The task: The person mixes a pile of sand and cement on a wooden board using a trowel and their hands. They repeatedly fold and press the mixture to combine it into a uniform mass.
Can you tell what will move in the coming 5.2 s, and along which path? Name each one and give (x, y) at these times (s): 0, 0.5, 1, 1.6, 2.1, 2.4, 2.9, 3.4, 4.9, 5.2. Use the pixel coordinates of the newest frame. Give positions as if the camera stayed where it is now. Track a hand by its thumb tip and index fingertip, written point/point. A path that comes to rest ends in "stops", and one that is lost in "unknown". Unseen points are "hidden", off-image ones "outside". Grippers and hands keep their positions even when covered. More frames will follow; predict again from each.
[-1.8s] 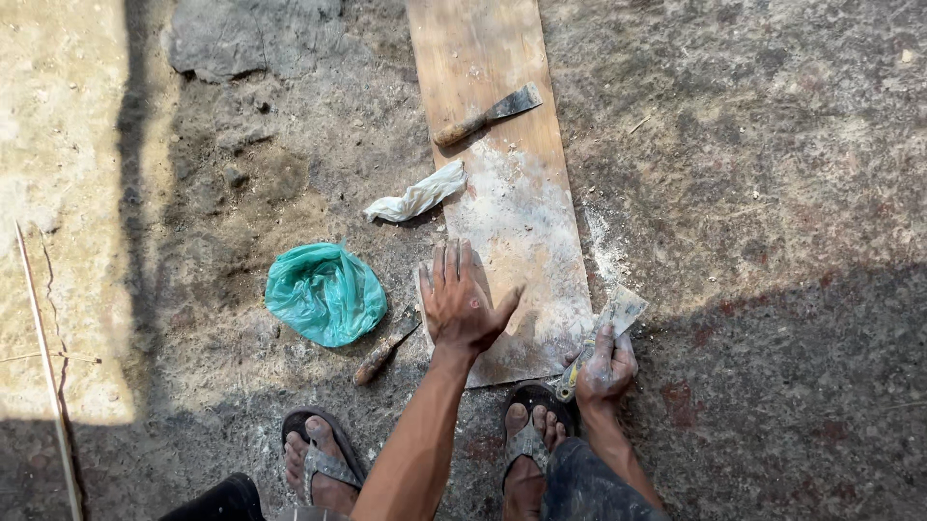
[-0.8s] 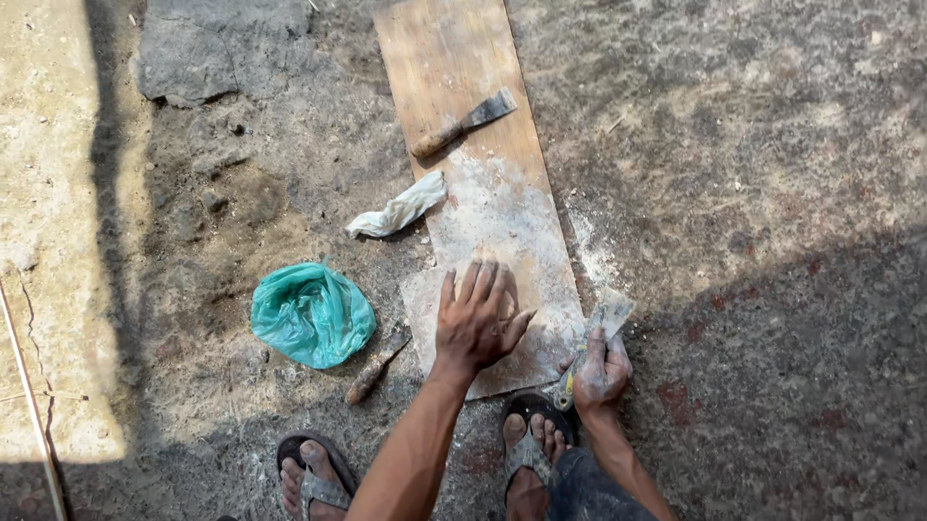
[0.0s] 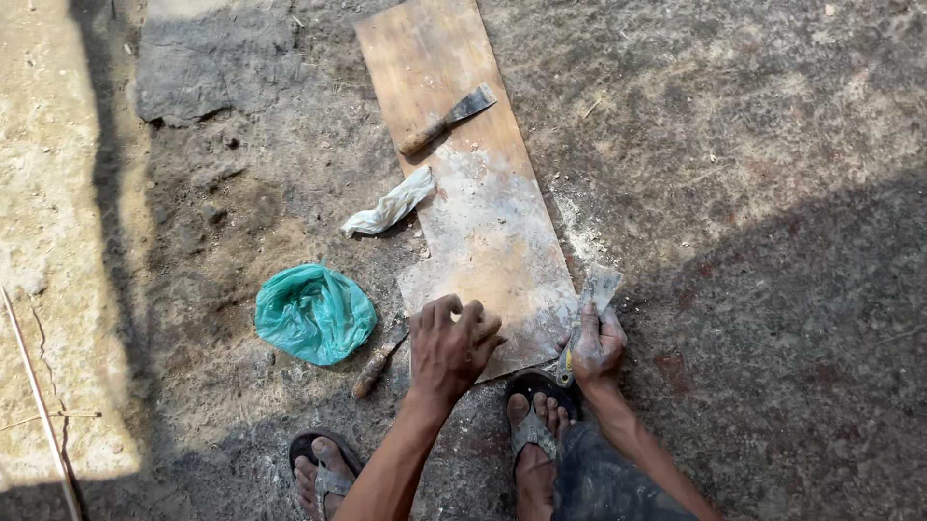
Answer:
tan putty lump: (484, 323) (470, 300) (506, 311) (461, 316) (473, 299) (467, 309) (471, 294) (456, 319) stops
yellow-handled putty knife: (587, 318) (592, 311) (583, 307) (579, 318) (580, 306) (579, 317) (574, 313) (518, 288) (507, 310) (507, 310)
wide scraper with brown wooden handle: (448, 122) (448, 122) (448, 122) (448, 122) (448, 122) (448, 122) (448, 122) (448, 122) (570, 258) (535, 304)
white rag: (391, 205) (391, 205) (391, 205) (391, 205) (391, 205) (391, 205) (391, 205) (398, 206) (342, 408) (372, 401)
left hand: (495, 338)/(478, 315) (488, 284)/(477, 286) (518, 299)/(517, 286) (478, 312)/(457, 291) (482, 287)/(469, 271) (434, 280)/(459, 271) (487, 296)/(477, 273) (385, 236)/(387, 217) (371, 419)/(370, 420) (395, 406)/(389, 400)
right hand: (592, 305)/(578, 324) (593, 306)/(579, 323) (583, 311)/(578, 326) (590, 305)/(584, 323) (594, 304)/(583, 327) (586, 302)/(581, 318) (590, 303)/(579, 327) (533, 297)/(541, 307) (549, 290)/(538, 290) (525, 313)/(524, 340)

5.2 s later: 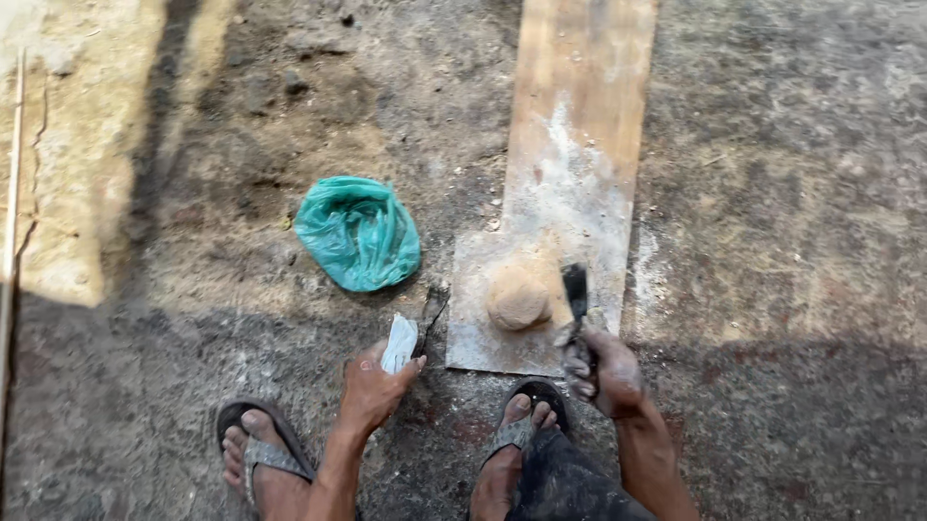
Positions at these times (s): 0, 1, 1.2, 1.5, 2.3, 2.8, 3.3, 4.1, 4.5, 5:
wide scraper with brown wooden handle: (578, 318) (551, 293) (513, 291) (500, 295) (408, 290) (524, 215) (479, 228) (472, 212) (472, 213) (461, 199)
narrow scraper with dark wooden handle: (430, 316) (411, 311) (425, 314) (435, 312) (407, 249) (460, 287) (448, 233) stops
white rag: (400, 344) (458, 328) stops
left hand: (419, 359)/(407, 350) (404, 339)/(409, 312) (420, 339)/(418, 314) (431, 339)/(432, 314) (405, 296)/(398, 287) (465, 281)/(470, 277) (457, 259)/(451, 250) (451, 255)/(440, 243) stops
right hand: (582, 325)/(571, 350) (542, 315)/(544, 287) (524, 315)/(507, 324) (511, 317)/(495, 328) (436, 355)/(415, 333) (542, 195)/(526, 200) (467, 244)/(477, 243) (480, 221)/(500, 235) (480, 240)/(501, 229) (474, 232)/(489, 224)

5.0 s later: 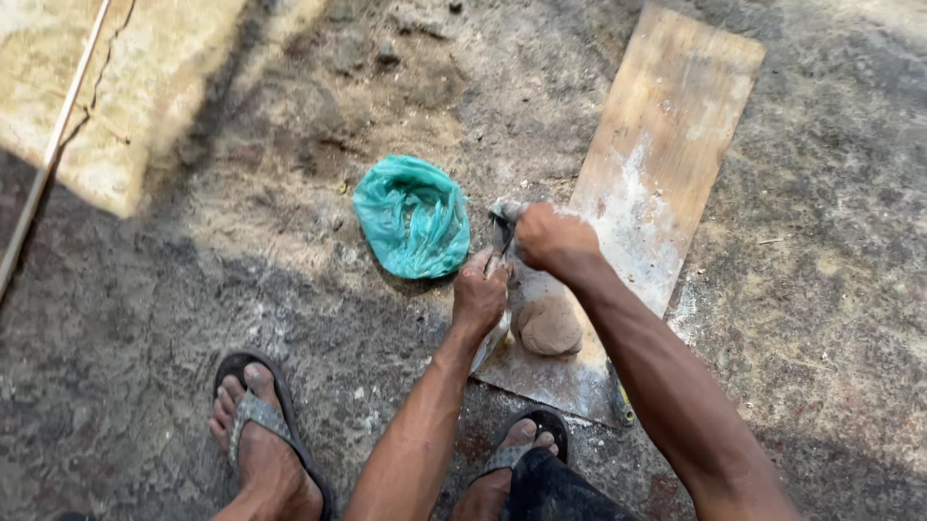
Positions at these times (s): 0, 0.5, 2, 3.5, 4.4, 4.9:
wide scraper with brown wooden handle: (510, 214) (507, 218) (519, 221) (521, 238) (533, 236) (523, 214)
left hand: (503, 269)/(496, 253) (510, 278)/(504, 258) (504, 266)/(495, 251) (506, 277)/(506, 262) (500, 269)/(491, 268) (502, 268)/(490, 273)
right hand: (522, 250)/(536, 246) (516, 239)/(522, 237) (526, 250)/(537, 243) (532, 266)/(541, 270) (541, 265)/(543, 254) (527, 234)/(527, 234)

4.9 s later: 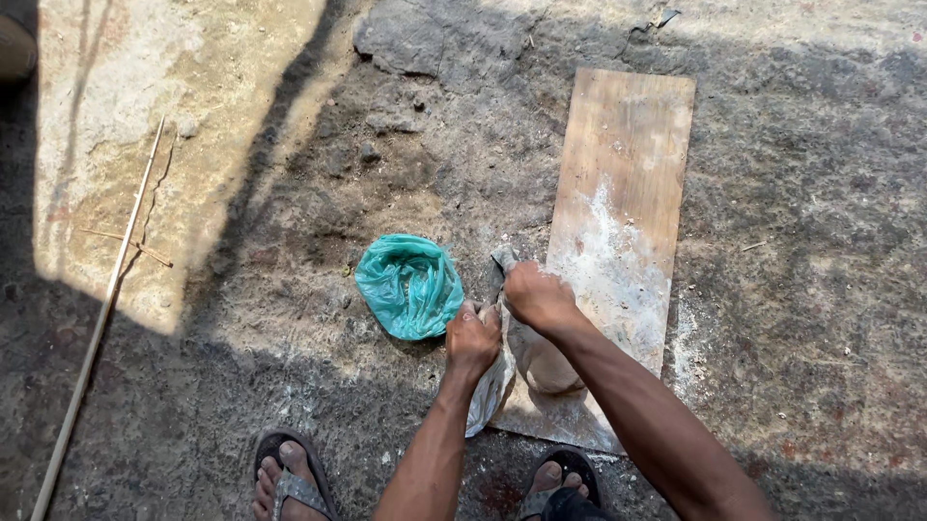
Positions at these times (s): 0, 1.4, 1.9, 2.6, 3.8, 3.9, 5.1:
wide scraper with brown wooden handle: (508, 265) (530, 277) (553, 336) (507, 294) (501, 288) stops
narrow scraper with dark wooden handle: (492, 288) (413, 268) (485, 290) (487, 313) (493, 326) (492, 328) (481, 322)
left hand: (497, 317)/(490, 324) (405, 309)/(394, 314) (481, 306)/(481, 302) (473, 339)/(474, 341) (480, 361)/(484, 354) (481, 362)/(484, 357) (482, 335)/(475, 349)
right hand: (514, 282)/(517, 282) (525, 287)/(520, 262) (571, 368)/(543, 323) (494, 329)/(507, 324) (487, 310)/(494, 324) (481, 313)/(486, 324) (488, 307)/(494, 299)

